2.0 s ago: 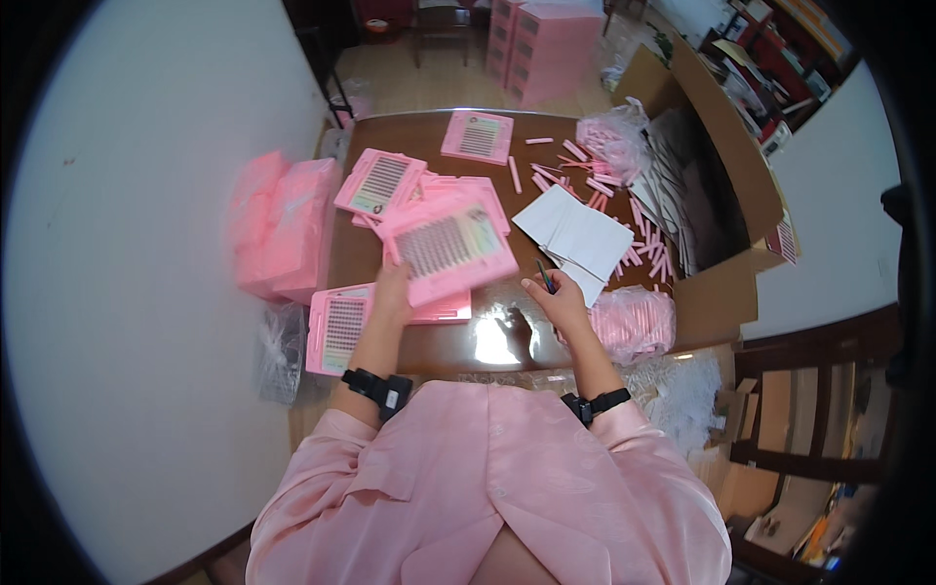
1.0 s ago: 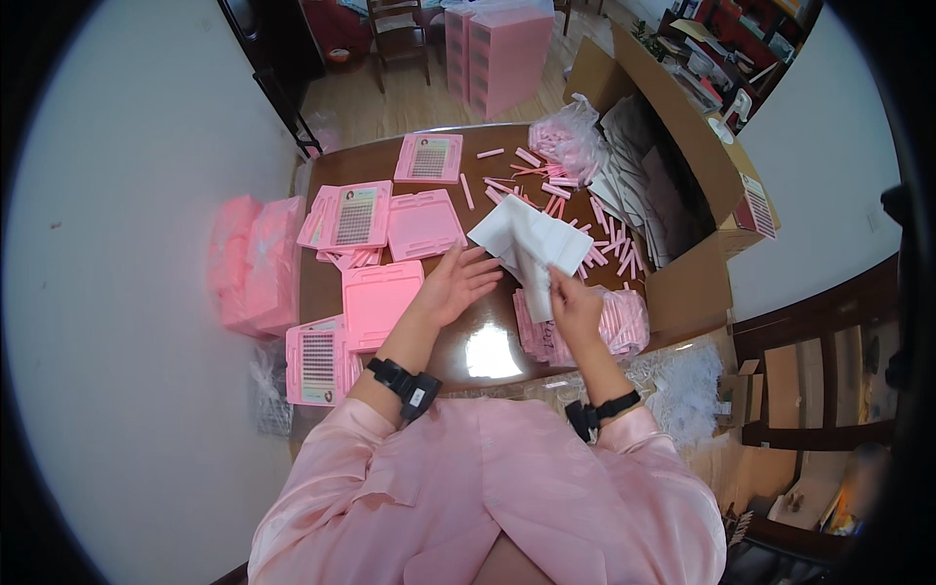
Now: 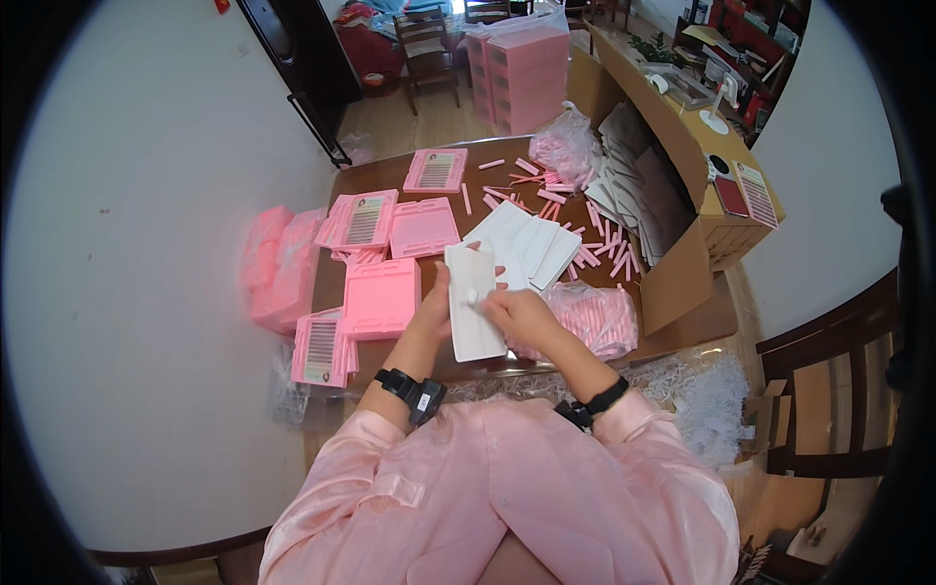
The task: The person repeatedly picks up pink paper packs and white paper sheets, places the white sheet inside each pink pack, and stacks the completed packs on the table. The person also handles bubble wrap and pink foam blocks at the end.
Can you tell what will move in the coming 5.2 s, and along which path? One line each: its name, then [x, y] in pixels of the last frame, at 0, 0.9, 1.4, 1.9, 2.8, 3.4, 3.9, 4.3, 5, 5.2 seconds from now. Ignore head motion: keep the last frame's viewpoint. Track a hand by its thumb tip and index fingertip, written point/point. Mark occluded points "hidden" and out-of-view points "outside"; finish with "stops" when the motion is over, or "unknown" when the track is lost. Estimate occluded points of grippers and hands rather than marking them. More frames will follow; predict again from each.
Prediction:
dark tweezers: [480, 303] [410, 319] [358, 348] hidden hidden [448, 340] [437, 287] [436, 292] [443, 301] [488, 298]
white-backed lash card: [474, 301] [323, 373] [289, 400] [270, 378] [292, 335] [406, 321] [394, 298] [397, 301] [392, 296] [380, 278]
left hand: [428, 260]/[476, 242] [278, 325]/[350, 286] [242, 355]/[308, 313] [227, 347]/[280, 301] [306, 326]/[275, 289] [373, 283]/[389, 297] [347, 299]/[346, 304] [365, 309]/[363, 299] [357, 297]/[355, 286] [354, 280]/[353, 263]
right hand: [492, 311]/[500, 320] [400, 318]/[419, 327] [349, 347]/[372, 355] [445, 437]/[465, 434] [514, 452]/[529, 439] [433, 344]/[434, 331] [421, 293]/[429, 295] [422, 295]/[434, 294] [432, 299]/[445, 304] [475, 296]/[489, 302]

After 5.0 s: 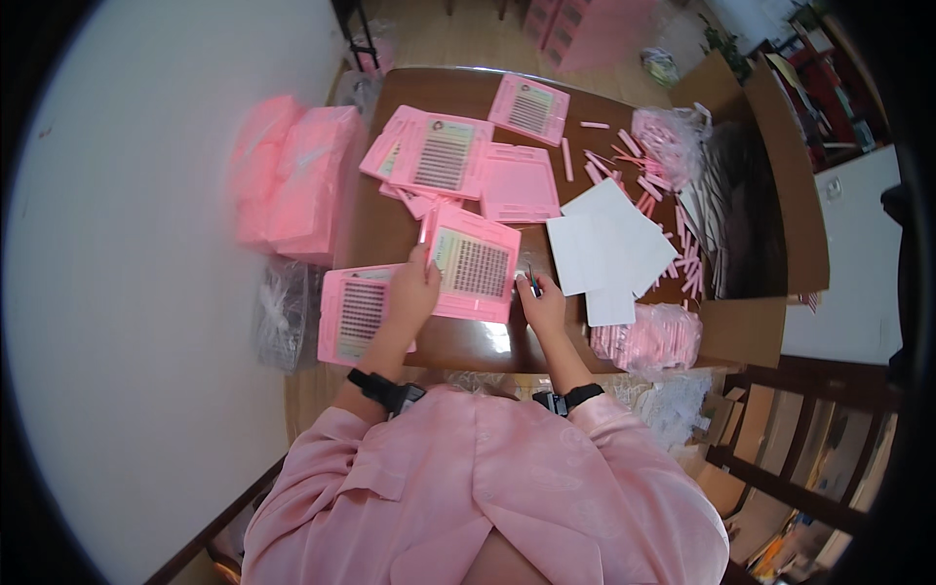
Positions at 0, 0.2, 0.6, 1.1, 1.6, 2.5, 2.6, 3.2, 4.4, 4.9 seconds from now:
dark tweezers: [532, 282] [582, 290] [590, 288] [571, 279] [622, 290] [620, 315] [617, 319] [548, 384] [483, 441] [542, 389]
white-backed lash card: [472, 265] [474, 249] [533, 300] [437, 140] stops
pink plastic tray: [471, 263] [475, 249] [534, 304] [436, 143] stops
white-backed lash card: [573, 254] [573, 254] [573, 254] [571, 258] [591, 257] [600, 357] [597, 359] [521, 440] [432, 499] [447, 418]
left hand: [431, 264]/[426, 246] [440, 246]/[437, 221] [503, 288]/[507, 254] [414, 169]/[399, 160] [554, 239]/[562, 242] [588, 321]/[614, 283] [584, 326]/[608, 282] [492, 435]/[542, 356] [370, 493]/[442, 430] [466, 409]/[450, 330]
right hand: [522, 279]/[530, 284] [570, 286]/[579, 293] [580, 285]/[570, 297] [574, 295]/[579, 281] [604, 285]/[603, 276] [628, 321]/[618, 321] [617, 329]/[609, 329] [553, 402]/[550, 396] [485, 450]/[495, 445] [565, 438]/[578, 427]

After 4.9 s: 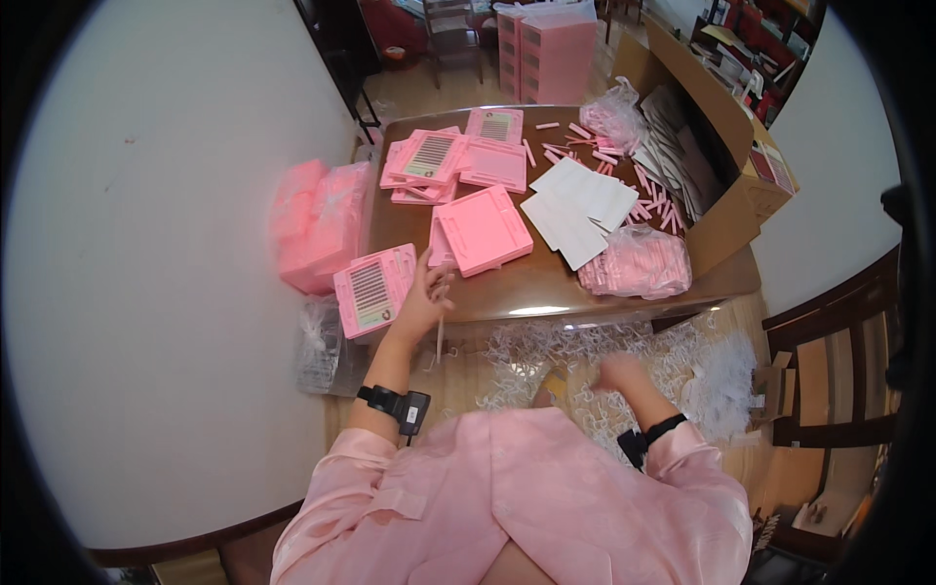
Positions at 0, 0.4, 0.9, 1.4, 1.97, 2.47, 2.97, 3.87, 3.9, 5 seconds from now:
dark tweezers: [526, 296] [560, 282] [533, 270] [519, 268] [532, 269] [567, 268] [557, 258] [538, 238] [539, 239] [613, 218]
white-backed lash card: [440, 319] [516, 275] [504, 248] [494, 240] [494, 238] [500, 239] [495, 227] [480, 207] [471, 206] [393, 272]
pink plastic tray: [483, 228] [483, 228] [484, 231] [498, 248] [496, 243] [500, 244] [494, 232] [481, 213] [474, 212] [392, 274]
stack of pink trays: hidden hidden hidden hidden hidden hidden [543, 235] [512, 254] [513, 255] hidden
left hand: [454, 305]/[438, 251] [531, 317]/[540, 237] [462, 220]/[456, 201] [466, 220]/[470, 216] [466, 219]/[464, 215] [465, 228]/[476, 231] [451, 228]/[469, 233] [450, 229]/[463, 229] [439, 229]/[452, 228] [526, 188]/[531, 186]
right hand: [582, 382]/[595, 371] [550, 292]/[547, 297] [521, 277]/[520, 282] [506, 273]/[506, 280] [516, 272]/[533, 274] [558, 268]/[570, 280] [544, 248]/[535, 258] [517, 242]/[523, 241] [520, 244]/[527, 243] [598, 226]/[597, 225]

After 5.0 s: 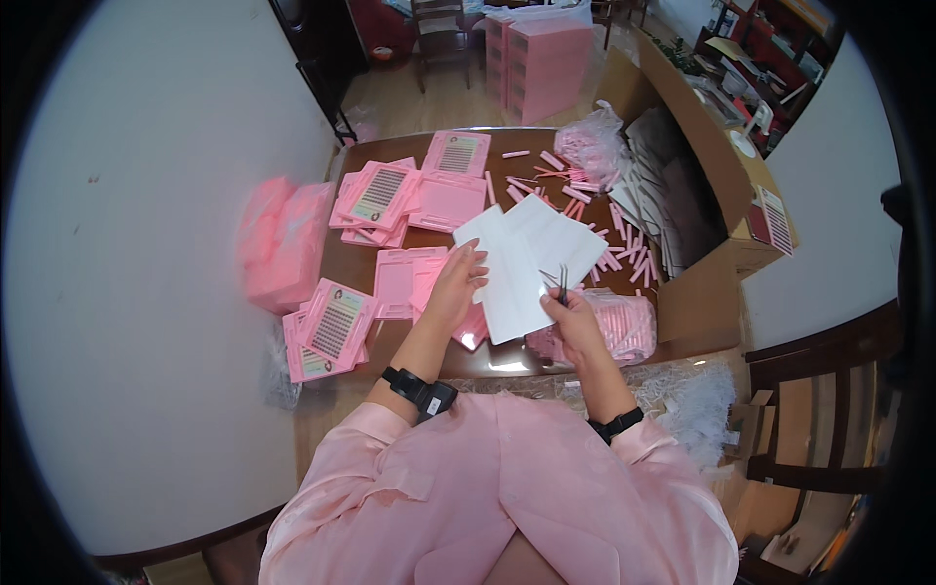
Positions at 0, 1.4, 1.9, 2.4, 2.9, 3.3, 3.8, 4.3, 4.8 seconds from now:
dark tweezers: [563, 287] [590, 318] hidden hidden hidden [789, 248] [719, 271] [584, 308] [496, 341]
white-backed lash card: [515, 294] [534, 298] [548, 323] [677, 292] [726, 262] [734, 242] [632, 295] [544, 321] [469, 351]
white-backed lash card: [480, 241] [487, 263] stops
dark red phone: [759, 224] [759, 224] [759, 224] [744, 210] [758, 223] [767, 235] [751, 218] [758, 229] [758, 229]
left hand: [463, 252]/[475, 243] [510, 256]/[560, 264] [534, 272]/[584, 284] [717, 260]/[734, 263] [758, 228]/[769, 250] [775, 219]/[770, 204] [636, 278]/[674, 229] [497, 291]/[564, 262] [390, 333]/[464, 301]
right hand: [544, 297]/[545, 294] [573, 320]/[565, 322] [729, 315]/[736, 326] [736, 219]/[750, 214] [760, 227]/[757, 235] [771, 247]/[770, 247] [747, 215]/[765, 214] [584, 320]/[584, 315] [495, 357]/[500, 353]

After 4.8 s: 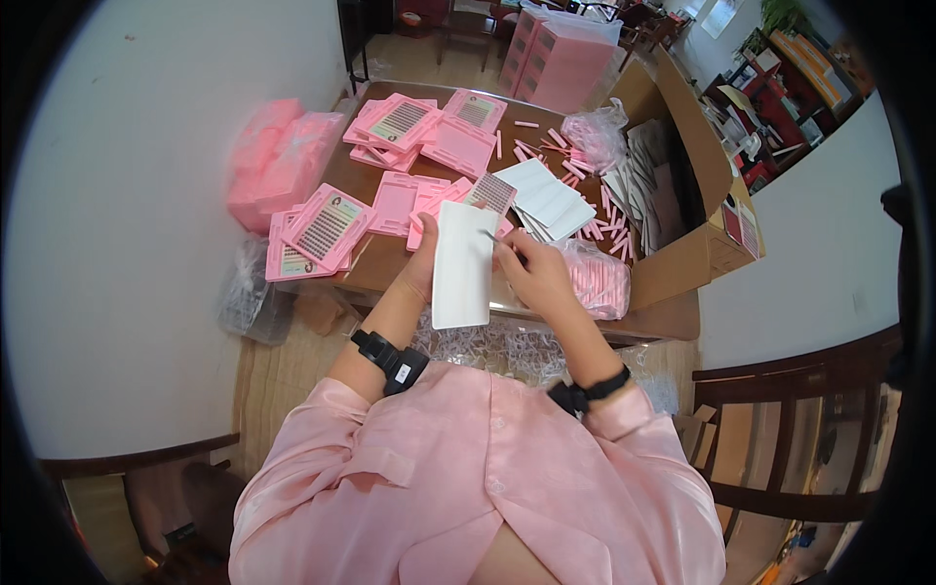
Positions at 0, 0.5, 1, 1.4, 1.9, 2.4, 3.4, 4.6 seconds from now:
dark tweezers: [505, 244] [509, 249] [514, 255] [533, 258] [526, 264] [520, 269] [563, 309] [482, 238]
white-backed lash card: [464, 266] [428, 262] [453, 281] [473, 292] [436, 291] [471, 275] [519, 300] [435, 244]
pink plastic tray: [462, 222] [462, 222] [462, 222] [462, 222] [462, 222] [462, 222] [465, 251] [435, 245]
left hand: [415, 207]/[483, 203] [372, 208]/[443, 204] [401, 216]/[480, 216] [420, 235]/[493, 223] [387, 249]/[449, 231] [490, 310]/[503, 236] [445, 221]/[444, 211] [396, 254]/[399, 238]
right hand: [502, 257]/[505, 258] [524, 348]/[533, 350] [511, 253]/[515, 255] [529, 258]/[529, 258] [565, 363]/[574, 356] [506, 276]/[505, 284] [550, 315]/[549, 315] [477, 246]/[480, 245]

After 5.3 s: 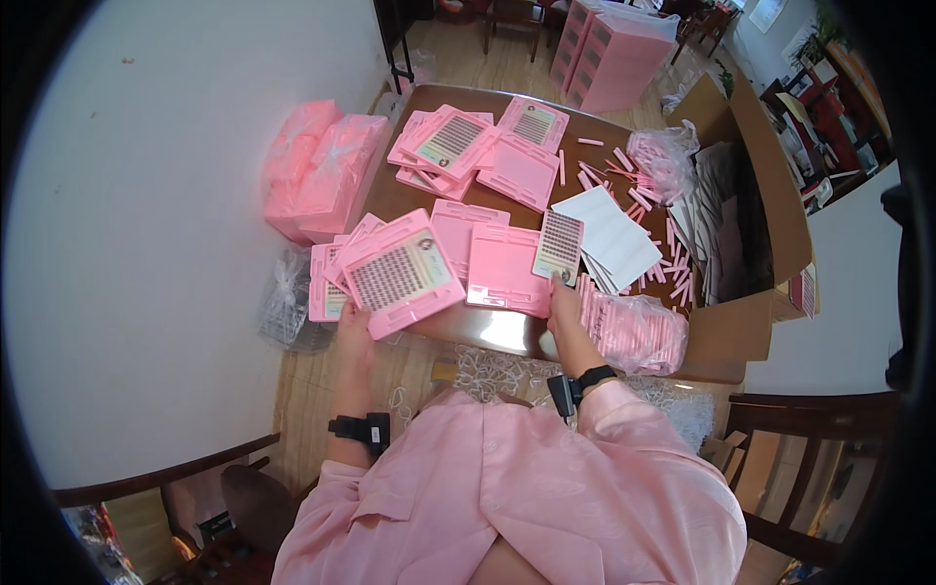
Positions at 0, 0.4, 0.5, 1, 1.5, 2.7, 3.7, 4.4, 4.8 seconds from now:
dark tweezers: [574, 276] [588, 267] [586, 268] [616, 264] [585, 267] [666, 321] [604, 325] [579, 321] [566, 319]
white-backed lash card: [399, 272] [387, 278] stops
pink plastic tray: [401, 275] [388, 280] stops
white-backed lash card: [557, 247] [547, 253] [538, 262] [554, 282] [541, 300] [592, 334] [578, 360] [505, 295] [542, 349]
left hand: [368, 307]/[363, 292] [414, 302]/[386, 255] [462, 315]/[454, 247] [563, 301]/[574, 215] [532, 263]/[579, 229] [607, 283]/[642, 269] [585, 314]/[612, 300] [484, 247]/[516, 232] [542, 304]/[569, 289]
right hand: [553, 270]/[551, 281] [570, 270]/[571, 279] [570, 274]/[568, 282] [603, 269]/[590, 275] [592, 279]/[588, 283] [668, 322]/[666, 320] [607, 332]/[602, 332] [594, 424]/[605, 421] [568, 327]/[566, 329]

